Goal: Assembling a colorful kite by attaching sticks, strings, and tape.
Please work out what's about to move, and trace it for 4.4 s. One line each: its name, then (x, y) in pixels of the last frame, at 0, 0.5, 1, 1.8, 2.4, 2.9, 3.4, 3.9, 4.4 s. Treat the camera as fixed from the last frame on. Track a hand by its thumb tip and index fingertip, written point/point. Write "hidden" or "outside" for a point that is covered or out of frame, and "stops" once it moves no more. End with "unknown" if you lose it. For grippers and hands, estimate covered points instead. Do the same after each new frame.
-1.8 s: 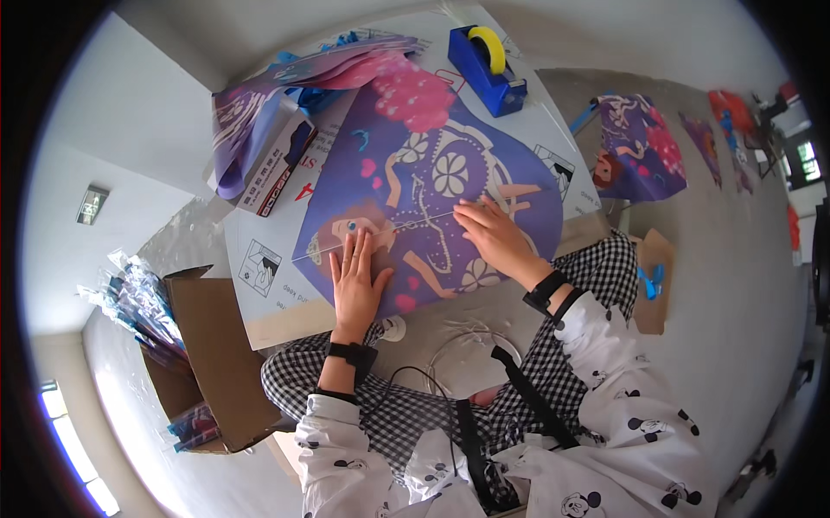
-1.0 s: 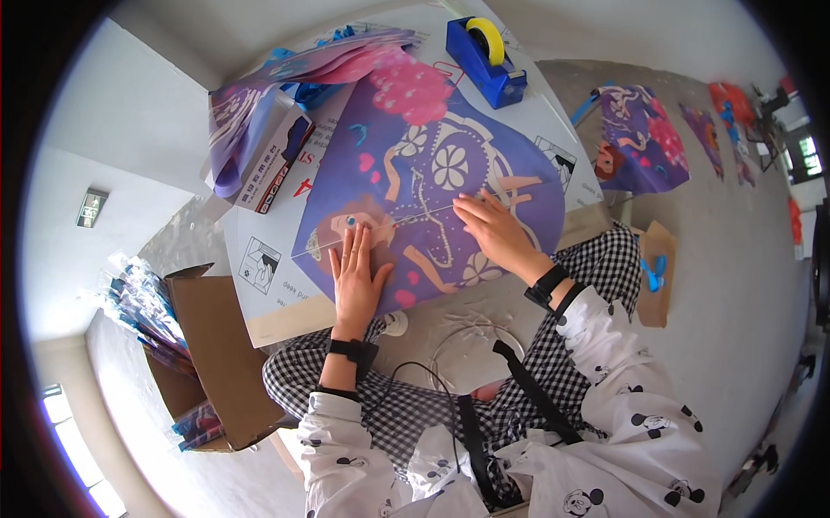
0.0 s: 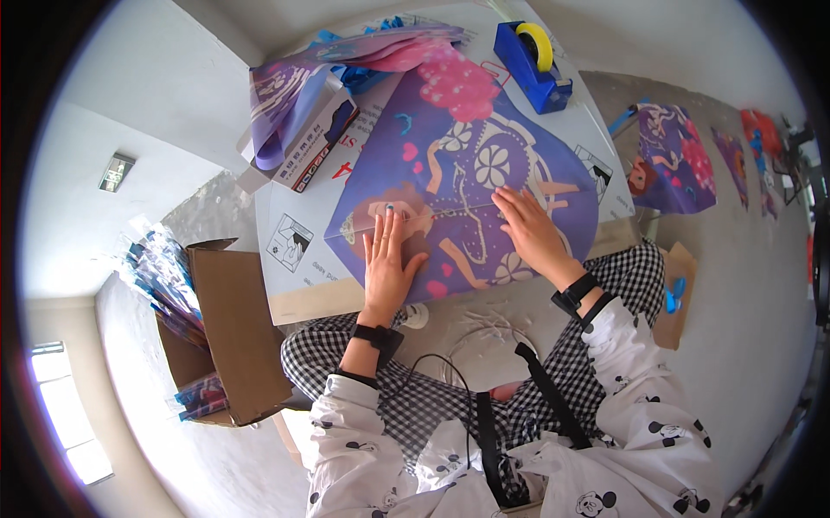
long strip of clear tape: hidden hidden (545, 86) (614, 192) (611, 201) (613, 199) (415, 225) (434, 212) (442, 213)
left hand: (423, 254)/(398, 214) (498, 234)/(502, 185) (542, 98)/(549, 100) (539, 84)/(552, 93) (554, 83)/(552, 92) (460, 41)/(464, 31) (264, 274)/(255, 252) (305, 235)/(307, 236) (314, 241)/(317, 245)
right hand: (505, 225)/(497, 195) (587, 128)/(586, 108) (541, 71)/(542, 83) (652, 313)/(654, 320) (640, 325)/(638, 334) (666, 311)/(665, 309) (566, 218)/(563, 216) (566, 193)/(565, 197) (562, 193)/(569, 182)

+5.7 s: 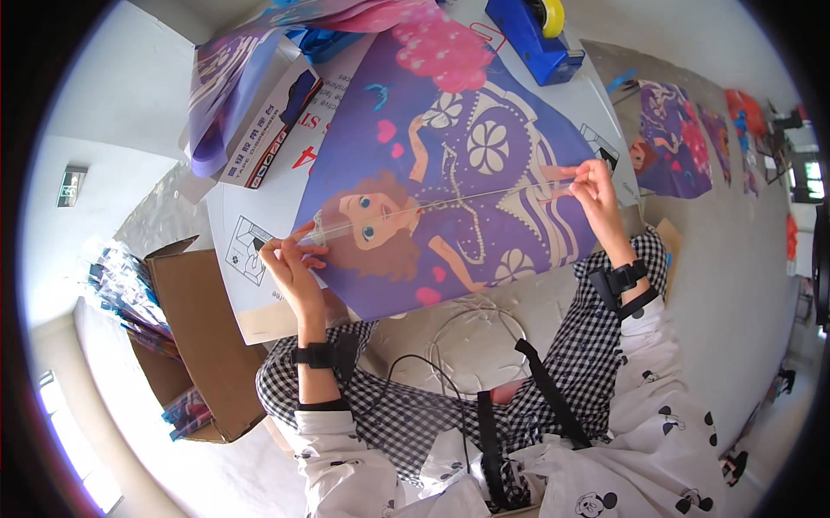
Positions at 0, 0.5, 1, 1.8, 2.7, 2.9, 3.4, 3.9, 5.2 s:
left hand: (282, 239)/(288, 245) (284, 239)/(290, 243) (289, 236)/(292, 243) (294, 233)/(292, 242) (298, 232)/(295, 240) (300, 230)/(297, 241) (307, 229)/(299, 242) stops

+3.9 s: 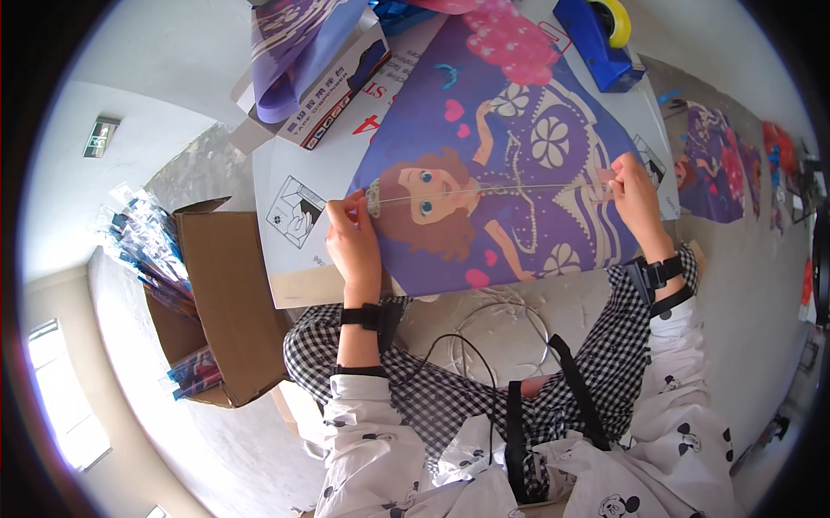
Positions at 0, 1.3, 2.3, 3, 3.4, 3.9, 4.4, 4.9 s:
long strip of clear tape: (477, 190) (485, 190) (498, 189) stops
left hand: (362, 200)/(353, 210) (361, 201)/(352, 204) (365, 202)/(356, 201) (367, 203)/(354, 200) (369, 202)/(353, 199) (371, 202)/(361, 191) (352, 213)/(325, 204) (367, 232)/(352, 231)
right hand: (616, 180)/(619, 168) (620, 180)/(628, 168) (659, 181)/(649, 169) (619, 171)/(618, 161) (413, 196)/(412, 186) (414, 197)/(412, 184) (592, 103)/(597, 91) (628, 47)/(625, 53)

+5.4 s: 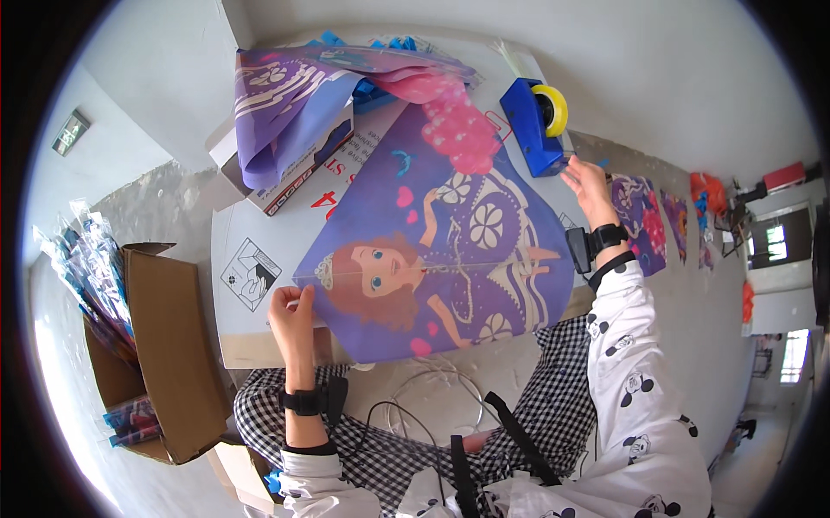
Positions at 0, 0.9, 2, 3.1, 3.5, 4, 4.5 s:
purple princess kite: (454, 242) (436, 231) (429, 240) (434, 239) (430, 239) (434, 238) (437, 237)
short piece of clear tape: (565, 162) (311, 267) (315, 266) (322, 265) (314, 268) (305, 268) (312, 264)
left hand: (309, 286)/(304, 295) (308, 277)/(310, 262) (295, 264)/(298, 270) (303, 263)/(302, 271) (283, 264)/(297, 270) (286, 266)/(298, 270) (301, 263)/(302, 266)
right hand: (570, 157)/(569, 158) (312, 266)/(308, 255) (323, 253)/(330, 228) (336, 259)/(340, 235) (331, 257)/(335, 242) (309, 259)/(321, 261) (316, 261)/(329, 251)

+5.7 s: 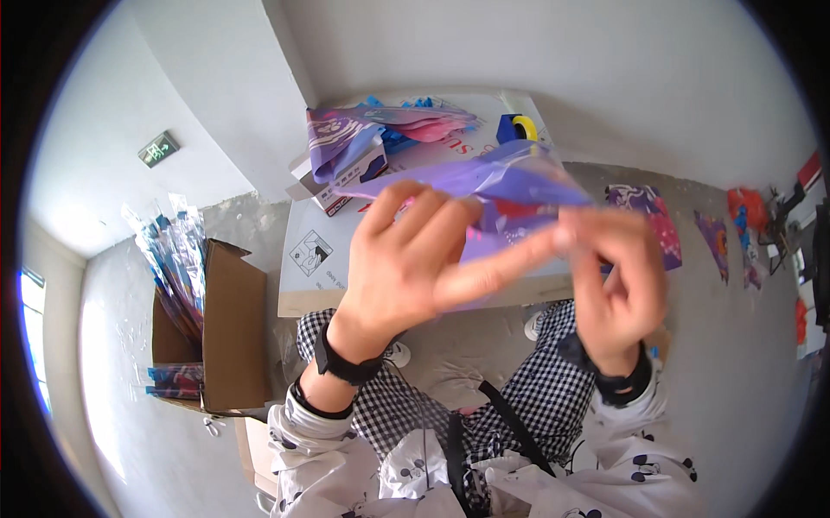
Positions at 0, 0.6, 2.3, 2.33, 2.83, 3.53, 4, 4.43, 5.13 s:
purple princess kite: (499, 188) (486, 234) (431, 225) (428, 227) (434, 230) (441, 228) (469, 240) (473, 246) (469, 251)
left hand: (469, 221)/(570, 221) (420, 265)/(430, 251) (461, 298)/(486, 302) (463, 300)/(486, 302) (462, 297)/(473, 295) (472, 306)/(477, 309) (442, 305)/(446, 306) (463, 319)/(463, 317) (476, 320)/(480, 322)
right hand: (577, 237)/(575, 219) (547, 332)/(552, 326) (434, 266)/(434, 257) (435, 262)/(435, 253) (452, 268)/(455, 249) (480, 232)/(482, 227) (528, 285)/(535, 279) (512, 275)/(527, 253) (491, 343)/(491, 337)

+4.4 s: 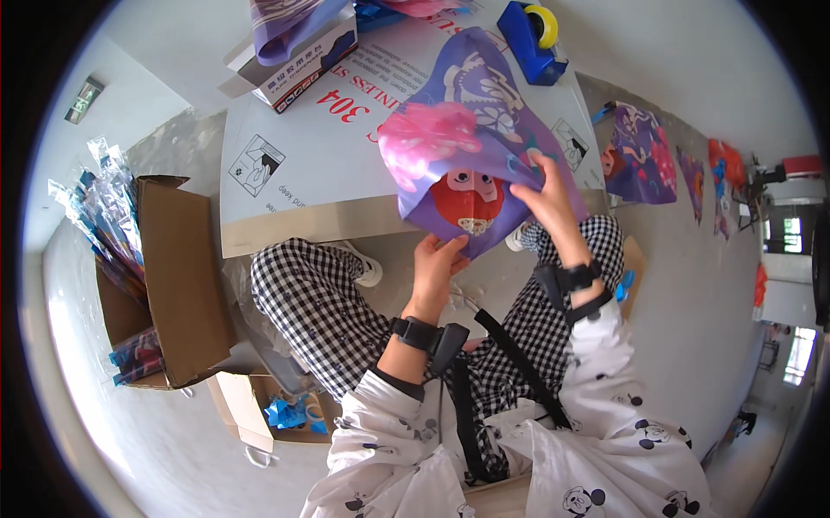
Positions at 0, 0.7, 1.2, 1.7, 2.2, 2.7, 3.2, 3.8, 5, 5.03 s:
purple princess kite: (473, 145) (474, 152) (474, 150) (476, 151) (468, 142) (477, 152) (475, 148) (483, 146) (485, 157) (486, 158)
short piece of clear tape: hidden hidden hidden hidden hidden (556, 64) (560, 71) (569, 95) (493, 274) (492, 275)
left hand: (462, 235)/(460, 231) (483, 238)/(484, 239) (484, 238)/(487, 239) (477, 240)/(480, 244) (485, 250)/(481, 252) (484, 268)/(480, 274) (487, 268)/(482, 273) (487, 258)/(488, 266) (485, 249)/(491, 259) (485, 249)/(491, 259)
right hand: (521, 183)/(537, 159) (503, 267)/(507, 262) (500, 254)/(506, 250) (494, 251)/(516, 217) (544, 174)/(559, 159) (553, 51)/(556, 59) (565, 60)/(565, 64) (560, 84)/(562, 87) (506, 267)/(522, 265) (506, 267)/(521, 265)

